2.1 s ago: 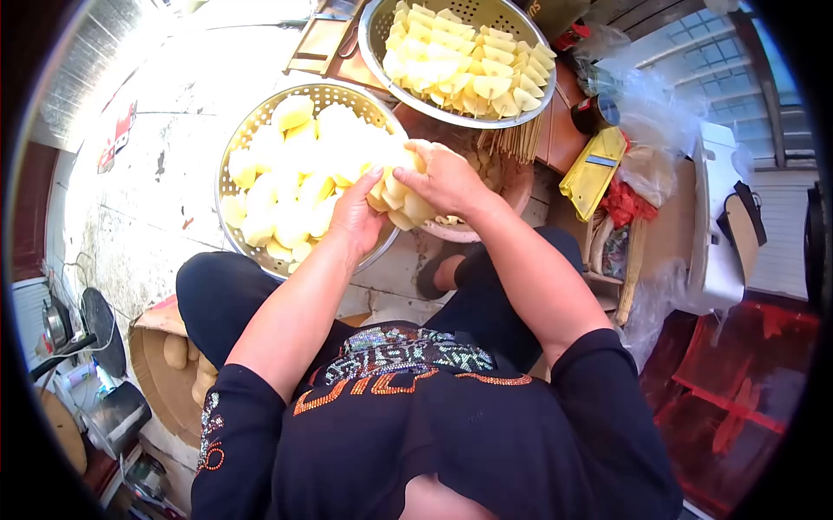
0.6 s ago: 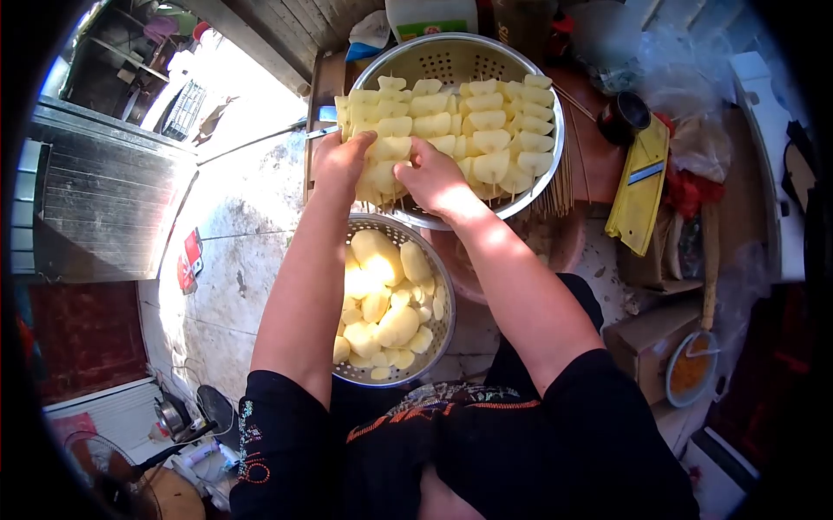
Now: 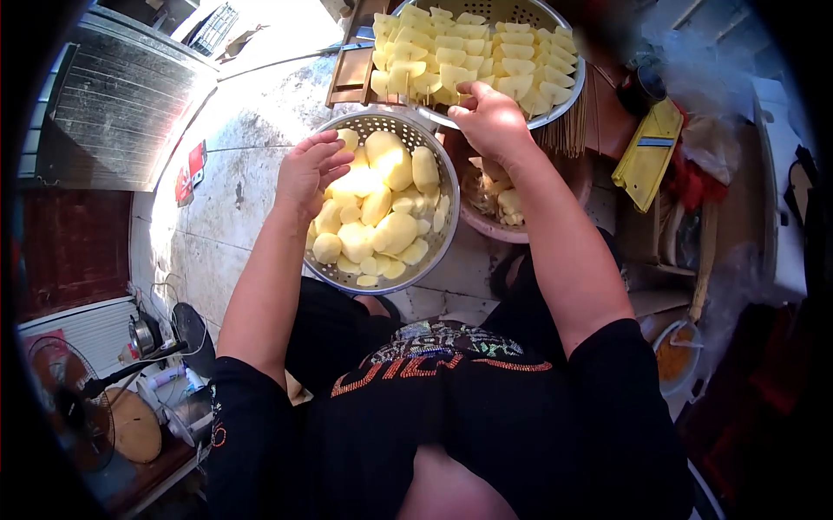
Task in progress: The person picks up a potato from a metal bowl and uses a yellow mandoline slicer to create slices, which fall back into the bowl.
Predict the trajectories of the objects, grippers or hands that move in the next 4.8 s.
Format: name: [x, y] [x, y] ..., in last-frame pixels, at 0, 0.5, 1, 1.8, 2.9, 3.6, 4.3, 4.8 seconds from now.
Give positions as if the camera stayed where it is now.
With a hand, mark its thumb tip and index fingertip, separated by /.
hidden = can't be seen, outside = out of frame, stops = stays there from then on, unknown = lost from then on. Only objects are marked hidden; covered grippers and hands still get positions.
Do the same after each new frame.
left hand: [333, 143]/[334, 135] [332, 238]/[321, 215] [337, 256]/[328, 232] [392, 272]/[396, 251] [372, 217]/[365, 207] [397, 239]/[387, 204] [391, 191]/[367, 165] [408, 239]/[396, 210]
right hand: [452, 110]/[464, 90] [437, 212]/[432, 192] [458, 230]/[454, 208] [477, 239]/[473, 216] [488, 231]/[483, 209] [479, 235]/[475, 212] stops

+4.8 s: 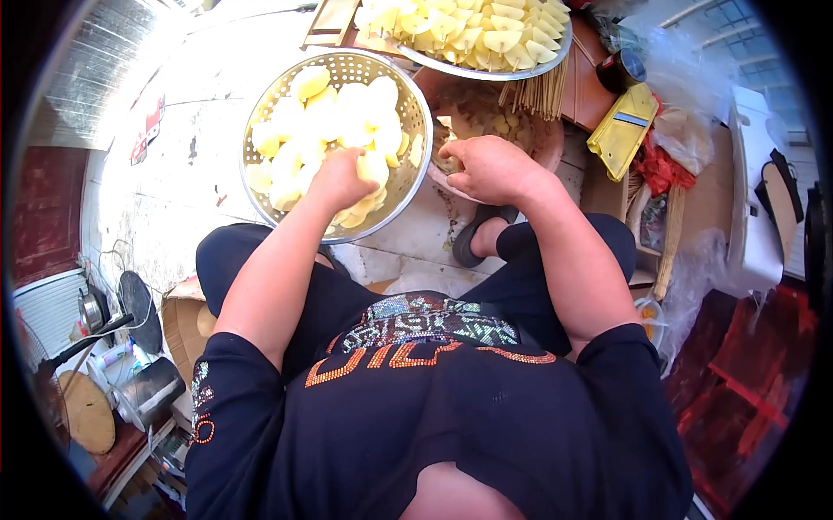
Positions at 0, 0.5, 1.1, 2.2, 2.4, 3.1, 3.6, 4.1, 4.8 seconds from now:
yellow mandoline slicer: [623, 130] [623, 130] [621, 122] [322, 180] [296, 240] [273, 283] [246, 291] [276, 278] [309, 251]
left hand: [372, 185]/[361, 155] [375, 184]/[374, 145] [643, 503]/[694, 498] [358, 380]/[326, 289] [301, 381]/[289, 313] [216, 368]/[239, 313] [195, 377]/[213, 324] [223, 337]/[248, 296] [262, 285]/[258, 259]
right hand: [454, 179]/[447, 156] [592, 118]/[592, 99] [617, 155]/[604, 162] [400, 326]/[383, 310] [382, 342]/[378, 330] [398, 239]/[397, 218] [364, 196]/[355, 169] [373, 157]/[374, 139] [385, 179]/[362, 174]

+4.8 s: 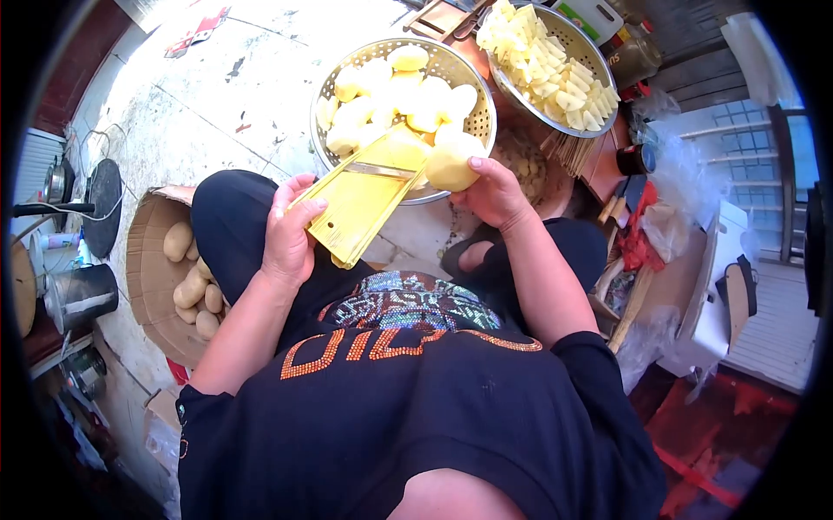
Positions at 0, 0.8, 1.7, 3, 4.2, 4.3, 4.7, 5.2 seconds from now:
yellow mandoline slicer: [364, 192] [332, 193] [327, 195] [333, 205] [340, 191] [342, 190] [340, 189] [335, 197]
large peeled potato: [454, 161] [394, 161] [370, 168] [362, 184] [397, 151] [410, 146] [409, 146] [368, 177]
left hand: [320, 199]/[316, 177] [304, 185]/[319, 162] [301, 178]/[317, 158] [310, 191]/[320, 167] stops
right hand: [476, 157]/[445, 148] [380, 180]/[395, 140] [357, 186]/[375, 140] [349, 206]/[364, 152] [376, 159]/[401, 139] [391, 148]/[415, 134] [390, 153]/[412, 134] [354, 194]/[376, 153]

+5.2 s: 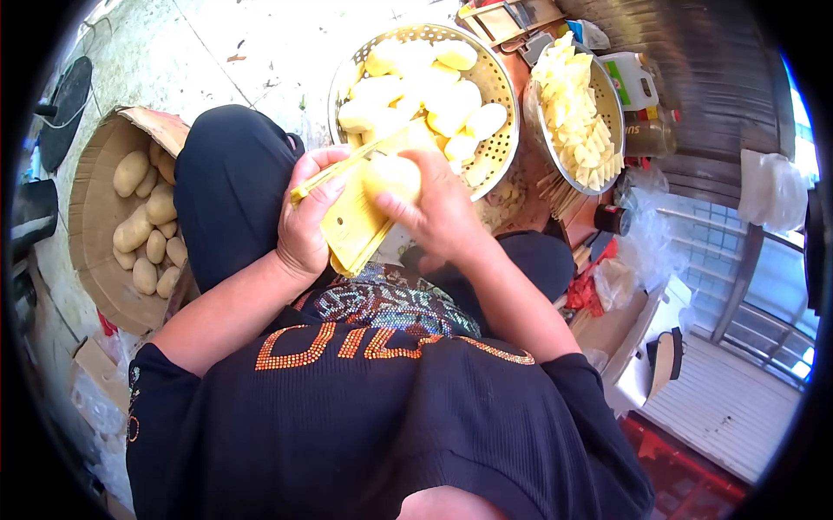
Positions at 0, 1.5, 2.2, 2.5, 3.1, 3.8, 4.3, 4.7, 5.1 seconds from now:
large peeled potato: [392, 181] [425, 147] [422, 150] [393, 181] [404, 168] [397, 172] [374, 198] [381, 203] [383, 185]
right hand: [376, 199]/[407, 155] [413, 147]/[435, 138] [422, 150]/[437, 142] [397, 190]/[414, 167] [400, 177]/[420, 158] [392, 182]/[411, 159] [376, 219]/[392, 182] [381, 209]/[397, 179] [386, 189]/[400, 163]

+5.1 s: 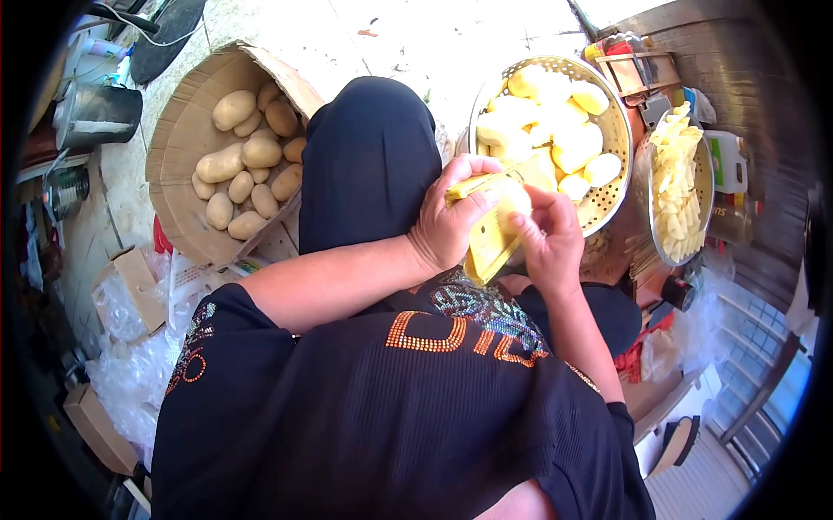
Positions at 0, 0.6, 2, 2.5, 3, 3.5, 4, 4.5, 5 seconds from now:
yellow mandoline slicer: [497, 212] [505, 213] [505, 213] [502, 213] [502, 214] [508, 217] [513, 218] [507, 218] [527, 221]
large peeled potato: [512, 204] [543, 184] [535, 188] [521, 205] [521, 207] [546, 184] [546, 189] [522, 211] [512, 272]
right hand: [515, 209]/[532, 189] [539, 178]/[550, 173] [528, 187]/[539, 184] [516, 205]/[524, 198] [517, 208]/[522, 202] [540, 182]/[544, 180] [540, 187]/[543, 183] [511, 216]/[523, 199] [503, 270]/[515, 261]

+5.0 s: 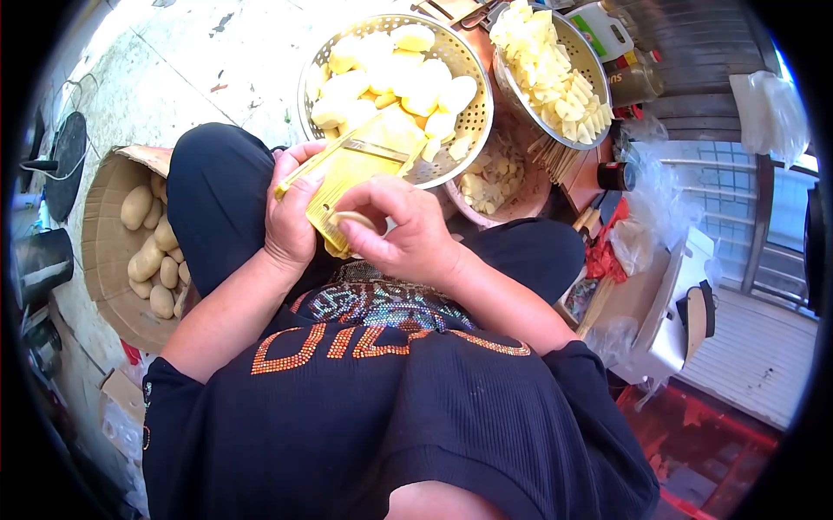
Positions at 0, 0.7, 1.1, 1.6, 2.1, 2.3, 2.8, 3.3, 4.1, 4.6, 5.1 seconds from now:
yellow mandoline slicer: [362, 172] [365, 191] [352, 176] [353, 181] [356, 182] [358, 181] [356, 181] [348, 181] [342, 179] [348, 178] [342, 181]
large peeled potato: [351, 222] [377, 98] hidden hidden hidden hidden hidden hidden hidden hidden hidden
oval peeled potato: [332, 113] [332, 113] [332, 113] [331, 108] [402, 142] [407, 145] [413, 148] [412, 138] [392, 142] [406, 132] [382, 151]
left hand: [313, 173]/[322, 146] [353, 216]/[342, 168] [339, 201]/[333, 155] [340, 199]/[337, 153] [333, 181]/[338, 147] [332, 181]/[339, 147] [331, 180]/[337, 147] [319, 181]/[329, 147] stops
right hand: [342, 225]/[347, 211] [372, 105]/[382, 88] [348, 133]/[370, 113] [331, 124]/[333, 95] [404, 148]/[403, 126] [402, 159]/[413, 126] [407, 146]/[414, 132] [403, 138]/[412, 122] [382, 153]/[400, 127] [397, 136]/[412, 123] [378, 156]/[390, 131]

